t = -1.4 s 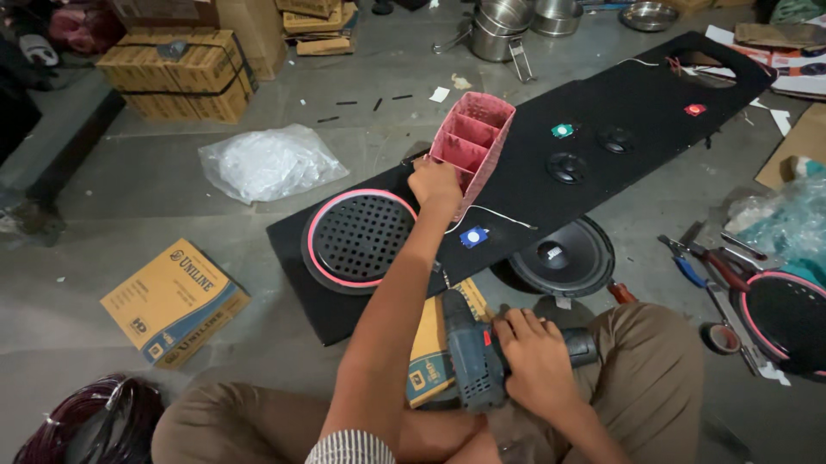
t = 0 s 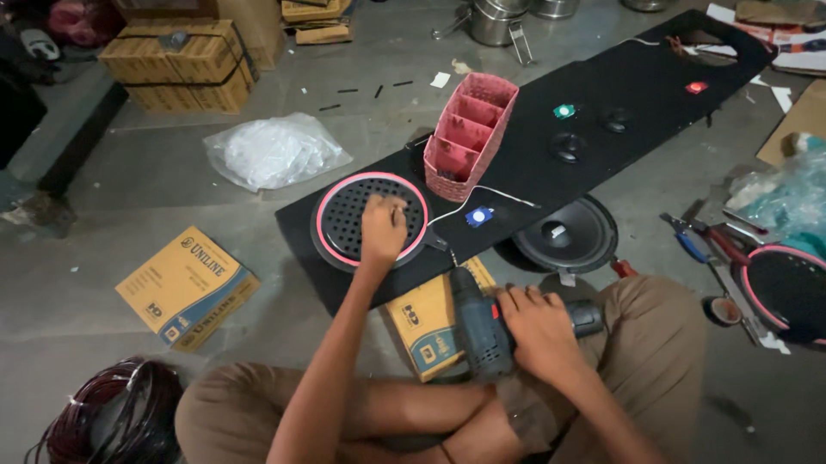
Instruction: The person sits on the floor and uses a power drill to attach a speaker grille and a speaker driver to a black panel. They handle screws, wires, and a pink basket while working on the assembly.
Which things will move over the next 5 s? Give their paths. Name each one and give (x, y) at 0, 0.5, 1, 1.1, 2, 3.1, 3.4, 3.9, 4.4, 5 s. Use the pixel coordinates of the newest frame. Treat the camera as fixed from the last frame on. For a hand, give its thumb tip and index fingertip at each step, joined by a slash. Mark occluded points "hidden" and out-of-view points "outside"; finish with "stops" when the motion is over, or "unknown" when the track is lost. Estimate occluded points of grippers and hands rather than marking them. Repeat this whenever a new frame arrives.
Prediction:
thin white wire: (480, 188) (480, 188) (480, 188) (480, 188) (478, 200) (500, 206) (494, 204) (493, 216) (501, 217) (499, 216)
left hand: (397, 208)/(402, 203) (424, 227)/(424, 226) (404, 208)/(406, 206) (404, 207)/(407, 205) (411, 213)/(414, 209) (419, 229)/(426, 228) (417, 223)/(423, 220) (407, 214)/(413, 210) stops
right hand: (525, 333)/(500, 290) (521, 342)/(490, 293) (503, 296)/(487, 271) (469, 249)/(461, 234) (442, 236)/(433, 227) (448, 238)/(434, 231) (450, 238)/(435, 213) (445, 233)/(438, 208) (452, 238)/(441, 232) (451, 237)/(443, 232)

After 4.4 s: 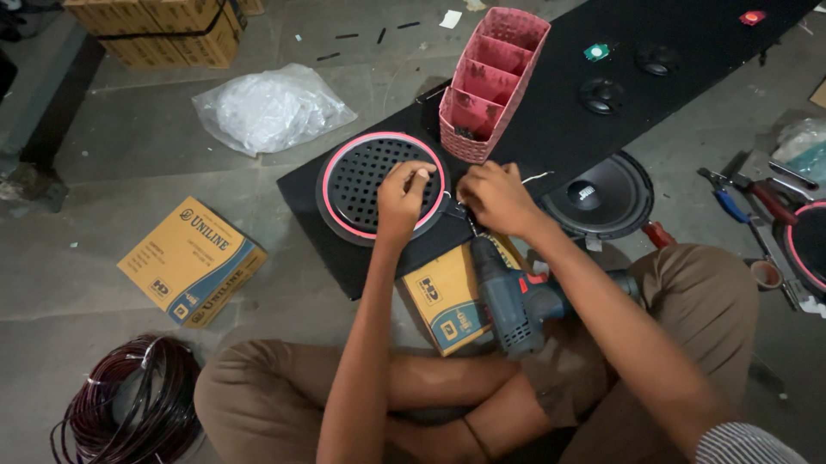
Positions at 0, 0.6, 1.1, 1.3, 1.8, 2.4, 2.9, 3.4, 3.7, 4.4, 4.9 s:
thin white wire: (530, 178) (530, 177) (476, 197) (473, 199) (464, 198) (458, 202) (493, 197) stops
left hand: (424, 172)/(430, 170) (422, 171)/(429, 171) (423, 172)/(430, 170) (423, 172)/(429, 170) (424, 174)/(430, 172) (428, 176)/(428, 172) (413, 173)/(411, 176) (327, 184)/(325, 178) (239, 175)/(256, 173) (162, 138)/(178, 124) (181, 150)/(198, 141)
right hand: (475, 203)/(464, 196) (475, 202)/(466, 196) (485, 203)/(476, 197) (479, 208)/(467, 197) (476, 198)/(470, 191) (468, 208)/(455, 194) (546, 351)/(501, 274) (547, 313)/(509, 261) stops

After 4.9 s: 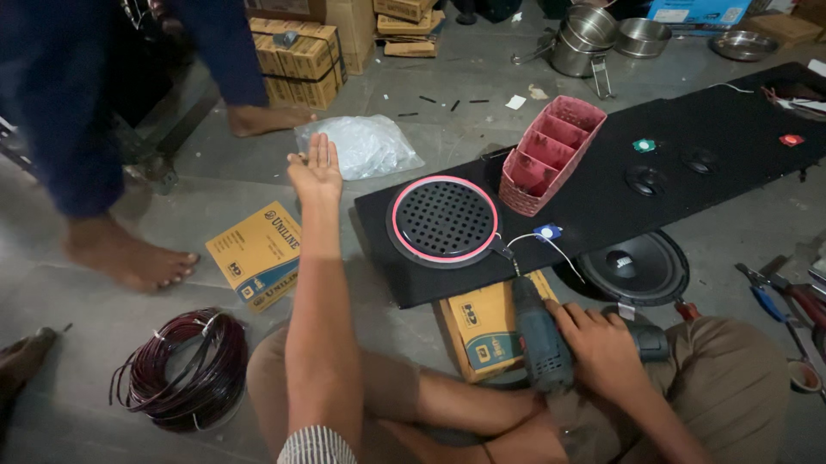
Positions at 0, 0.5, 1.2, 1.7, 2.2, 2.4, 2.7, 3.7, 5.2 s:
cordless power drill: (546, 339) (544, 341) (544, 339) (542, 339) (542, 339) (541, 341) (542, 339) (543, 339) (583, 345)
left hand: (289, 158)/(304, 153) (389, 209)/(384, 214) (383, 212)/(380, 218) (385, 213)/(382, 217) (382, 214)/(379, 215) stops
right hand: (578, 350)/(548, 295) (575, 344)/(552, 301) (573, 343)/(550, 301) (578, 350)/(551, 301) (576, 346)/(551, 300) (574, 343)/(548, 300) (571, 342)/(548, 300) (578, 355)/(545, 297) (424, 204)/(425, 197)

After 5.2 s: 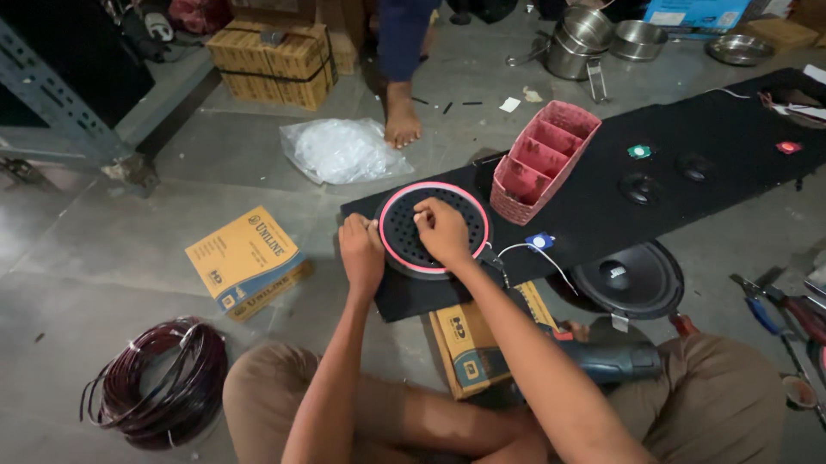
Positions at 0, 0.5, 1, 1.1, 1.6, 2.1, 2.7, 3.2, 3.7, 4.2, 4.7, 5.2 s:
cordless power drill: (574, 360) (574, 360) (574, 360) (574, 360) (538, 354) (548, 360) (514, 303) (503, 291) (524, 301) (545, 299) (537, 306) (545, 309)
black plastic grille clamp: hidden hidden (304, 32) (298, 41) hidden hidden (313, 294) (313, 294) (313, 294) (318, 272) (322, 250) (325, 229)
bunch of black plastic clamps: hidden hidden (305, 32) (293, 41) (328, 202) (354, 318) stops
left hand: (374, 222)/(368, 226) (278, 36)/(295, 32) (272, 25)/(279, 16) (271, 28)/(282, 23) (337, 277)/(325, 271) (339, 256)/(330, 258) (415, 237)/(427, 237) (415, 225)/(428, 229) (421, 236)/(438, 229) (334, 248)/(334, 254) (323, 288)/(321, 286) (328, 230)/(328, 226)
right hand: (418, 216)/(419, 209) (421, 225)/(421, 216) (418, 236)/(418, 219) (417, 240)/(416, 221) (536, 364)/(524, 301) (588, 378)/(553, 318) (491, 333)/(499, 315) (484, 313)/(489, 300) (496, 326)/(501, 310) (507, 324)/(509, 304) (503, 327)/(501, 313) (510, 328)/(510, 310)

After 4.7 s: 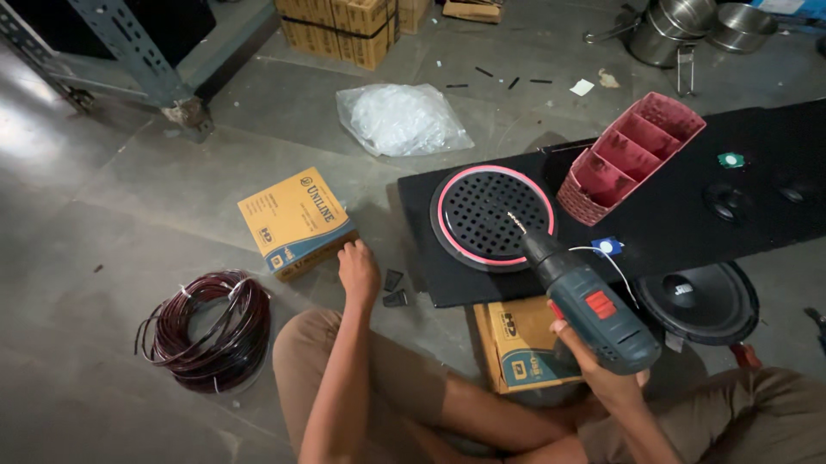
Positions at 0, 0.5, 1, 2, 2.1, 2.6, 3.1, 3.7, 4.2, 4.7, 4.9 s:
cordless power drill: (596, 311) (604, 315) (604, 316) (559, 216) (544, 194) (514, 160) (480, 112) (463, 107) (456, 108) stops
black plastic grille clamp: (373, 215) (380, 194) (434, 173) (428, 174) (428, 174) (428, 174) (427, 175) (426, 177) (423, 176) stops
left hand: (365, 252)/(362, 250) (380, 194)/(380, 190) (426, 166)/(427, 161) (432, 142)/(438, 136) (433, 137)/(443, 132) (426, 160)/(437, 149) (414, 178)/(427, 157) (416, 179)/(425, 160) (423, 176)/(381, 191) (439, 176)/(410, 164) (437, 178)/(420, 168)
right hand: (559, 328)/(559, 313) (566, 330)/(568, 310) (564, 329)/(568, 310) (537, 248)/(532, 230) (524, 227)/(519, 210) (504, 186)/(498, 177) (478, 142)/(474, 142) (463, 133)/(464, 134) stops

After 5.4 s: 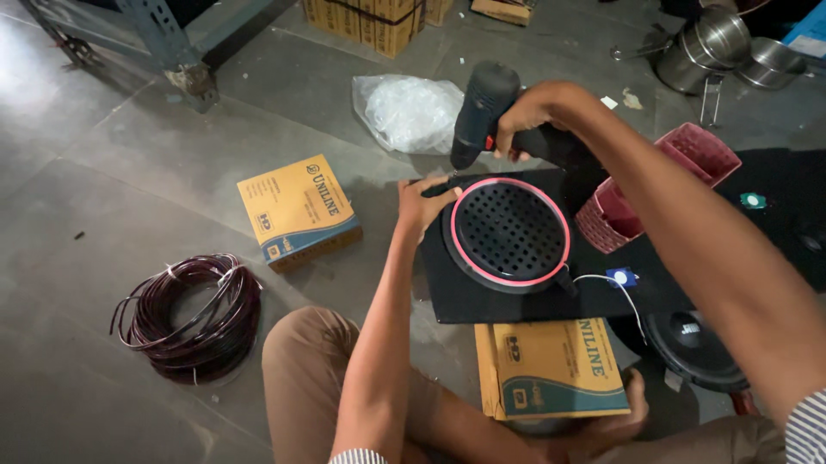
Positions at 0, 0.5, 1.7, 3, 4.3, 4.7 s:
cordless power drill: (489, 116) (479, 118) (463, 120) (470, 122) (525, 159) outside
left hand: (459, 192)/(445, 178) (460, 194)/(444, 182) (458, 192)/(411, 208) (461, 194)/(408, 210) (455, 200)/(424, 204) (433, 205)/(407, 211)
right hand: (498, 157)/(508, 156) (493, 162)/(504, 160) (484, 157)/(492, 159) (490, 164)/(501, 160) (523, 203)/(527, 191) (794, 333)/(806, 306)

